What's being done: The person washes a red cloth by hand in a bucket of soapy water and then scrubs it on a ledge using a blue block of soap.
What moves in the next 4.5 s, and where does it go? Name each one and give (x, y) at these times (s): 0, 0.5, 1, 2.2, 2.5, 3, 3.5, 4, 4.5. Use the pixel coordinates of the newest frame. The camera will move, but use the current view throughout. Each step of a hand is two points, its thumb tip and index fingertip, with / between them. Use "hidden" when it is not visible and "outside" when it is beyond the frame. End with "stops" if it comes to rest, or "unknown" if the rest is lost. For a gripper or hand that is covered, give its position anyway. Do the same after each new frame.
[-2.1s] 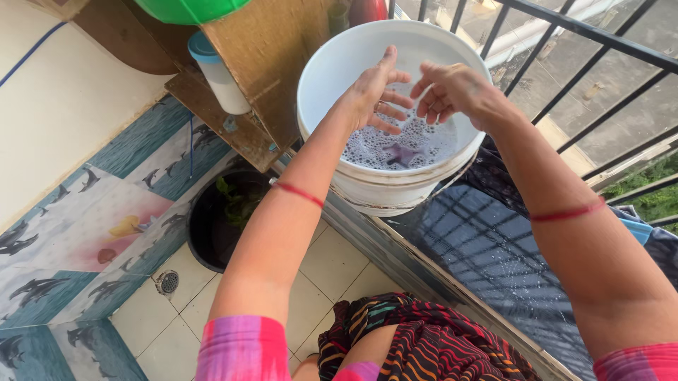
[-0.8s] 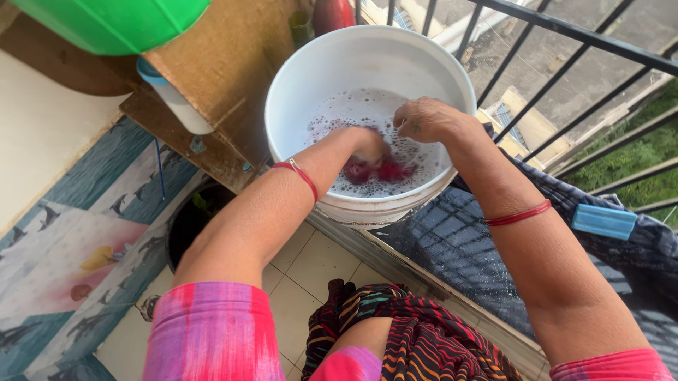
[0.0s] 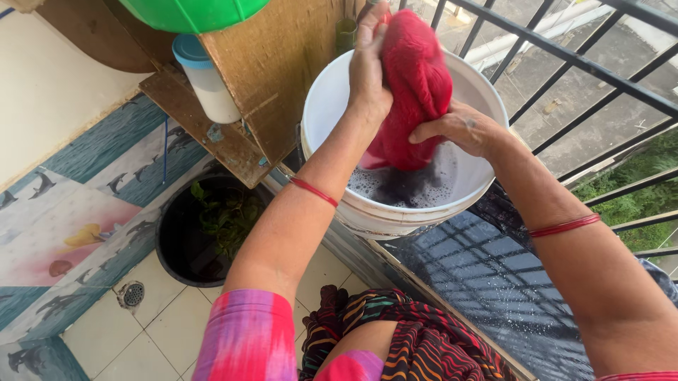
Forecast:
red fleece cloth: (413, 93) (438, 122) (440, 102) (413, 97) (425, 108) (430, 122) (424, 106) (363, 89) (347, 60)
left hand: (380, 25)/(385, 6) (430, 118)/(440, 29) (442, 111)/(440, 39) (397, 53)/(379, 6) (379, 86)/(369, 45) (419, 149)/(444, 99) (429, 114)/(433, 102) (354, 58)/(348, 48) (361, 61)/(352, 49)
right hand: (416, 140)/(404, 114) (453, 96)/(477, 29) (455, 91)/(479, 33) (452, 119)/(451, 96) (473, 98)/(480, 72) (468, 82)/(483, 56) (482, 37)/outside (416, 151)/(405, 119) (394, 197)/(387, 191)

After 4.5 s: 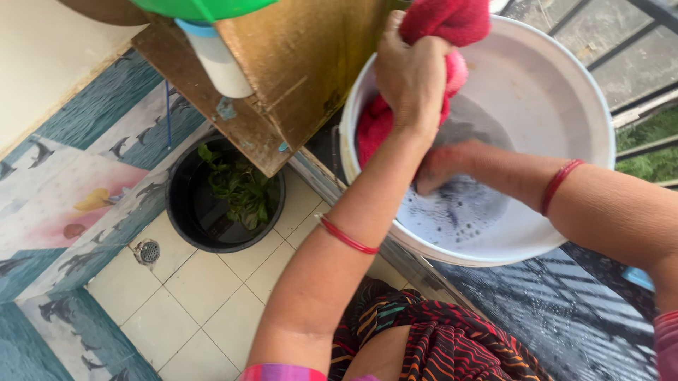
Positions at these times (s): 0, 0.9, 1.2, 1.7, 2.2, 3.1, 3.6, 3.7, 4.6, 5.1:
red fleece cloth: (436, 58) (455, 87) (460, 103) (488, 117) (532, 114) (525, 110) (521, 130) (527, 134) (590, 97) (544, 112)
dark purple garment: (456, 196) (466, 177) (451, 165) stops
left hand: (442, 40)/(430, 18) (467, 62)/(457, 34) (465, 46)/(467, 35) (462, 70)/(436, 11) (457, 189)/(457, 39) (471, 168)/(492, 111) (484, 161)/(511, 18) (489, 153)/outside (577, 51)/outside (548, 130)/(563, 18)
right hand: (437, 196)/(427, 183) (504, 178)/(482, 143) (453, 192)/(470, 140) (518, 113)/(527, 60) (585, 101)/(632, 22) (587, 107)/(608, 39) (546, 192)/(553, 23) (558, 214)/(551, 44) (537, 145)/(539, 93) (518, 166)/(504, 129)

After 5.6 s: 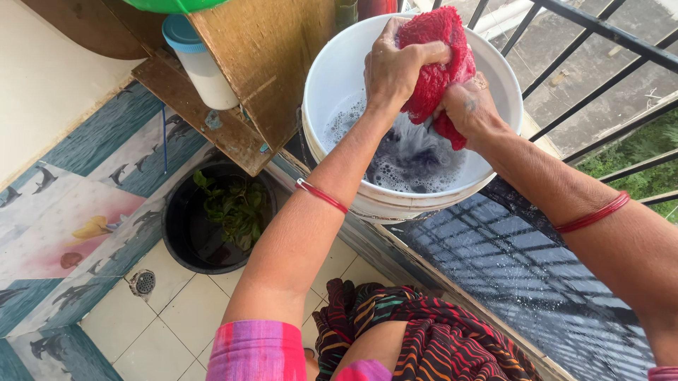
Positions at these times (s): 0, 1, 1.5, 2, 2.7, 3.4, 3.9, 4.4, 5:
red fleece cloth: (439, 72) (641, 135) (528, 245) (521, 240) (524, 240) (533, 241) (542, 236) (544, 234) (545, 256)
left hand: (444, 54)/(424, 28) (646, 166)/outside (512, 262)/(531, 195) (518, 261)/(529, 183) (518, 262)/(531, 187) (518, 261)/(531, 188) (521, 271)/(538, 202) (519, 202)/(541, 195) (517, 206)/(532, 191)
right hand: (438, 99)/(425, 99) (605, 141)/(620, 100) (546, 285)/(557, 274) (528, 235)/(536, 215) (532, 232)/(538, 223) (619, 201)/(641, 184) (564, 260)/(568, 227) (587, 253)/(581, 234) (607, 296)/(629, 282)

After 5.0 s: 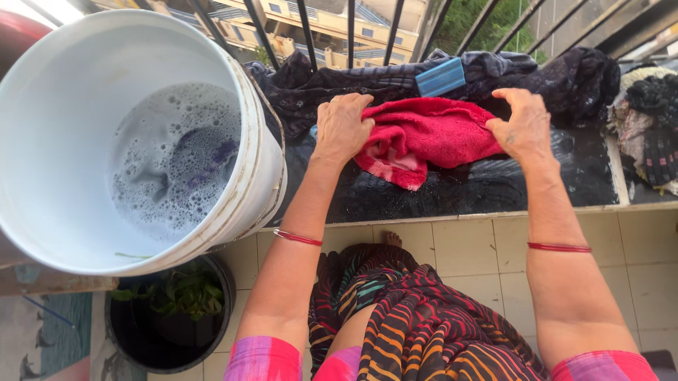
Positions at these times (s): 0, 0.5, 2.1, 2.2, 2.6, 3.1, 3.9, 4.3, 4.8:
red fleece cloth: (424, 138) (423, 142) (506, 59) (503, 94) (433, 165) (436, 156) (441, 154) (435, 152) (430, 137)
blue soap block: (440, 78) (440, 78) (440, 78) (440, 78) (440, 78) (440, 78) (446, 84) (491, 107) (456, 141)
left hand: (368, 120)/(368, 96) (352, 148)/(345, 117) (267, 21)/(270, 17) (273, 65)/(291, 62) (367, 178)/(374, 165) (392, 158)/(391, 133) (394, 142)/(393, 122) (389, 108)/(384, 99) (372, 138)/(358, 109)
right hand: (491, 124)/(496, 98) (487, 148)/(493, 127) unknown

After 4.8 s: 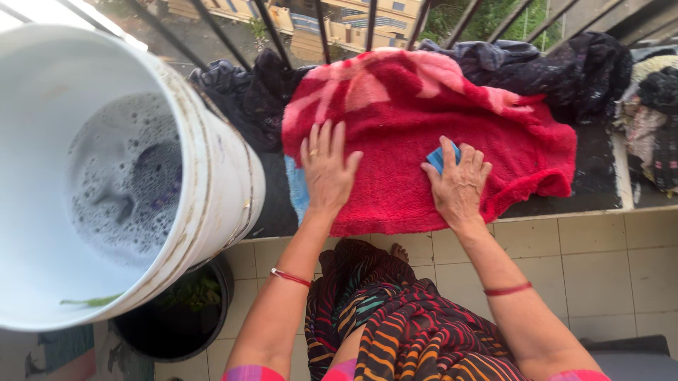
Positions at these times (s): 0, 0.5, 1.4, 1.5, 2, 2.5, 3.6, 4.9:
red fleece cloth: (418, 146) (418, 155) (415, 162) (414, 163) (427, 184) (425, 188) (425, 181) (417, 178)
blue soap block: (443, 158) (486, 132) (340, 183) (399, 154) (336, 162) (426, 116) (450, 162) (427, 152)
left hand: (355, 148)/(338, 117) (318, 159)/(292, 140) (308, 160)/(280, 144) (311, 160)/(280, 143) (334, 216)/(330, 209) (337, 198)/(334, 182) (389, 153)/(376, 122) (364, 167)/(350, 135)
right hand: (415, 168)/(434, 140) (446, 134)/(467, 121) (342, 192)/(340, 175) (386, 162)/(392, 146) (333, 174)/(334, 151) (404, 123)/(444, 97) (436, 163)/(454, 139) (413, 160)/(425, 141)

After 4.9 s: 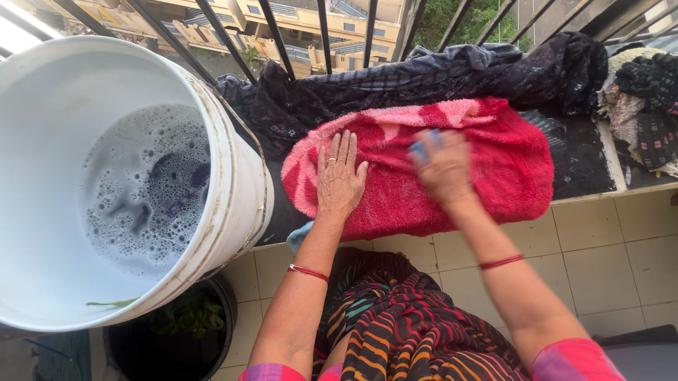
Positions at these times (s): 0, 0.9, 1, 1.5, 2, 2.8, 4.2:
red fleece cloth: (418, 171) (421, 174) (418, 174) (424, 164) (431, 149) (437, 149) (399, 152)
blue soap block: (426, 146) (484, 164) (499, 176) (511, 113) (409, 131) (406, 146) (502, 153)
left hand: (367, 165)/(352, 135) (372, 202)/(371, 196) (377, 198)/(375, 192) (386, 146)/(339, 111) (393, 191)/(356, 143) (389, 191)/(366, 144) (375, 171)/(380, 156)
right hand: (413, 155)/(423, 136) (476, 168)/(474, 163) (483, 163)/(482, 158) (527, 71)/(517, 78) (401, 145)/(411, 118) (395, 153)/(401, 138) (487, 136)/(484, 129)

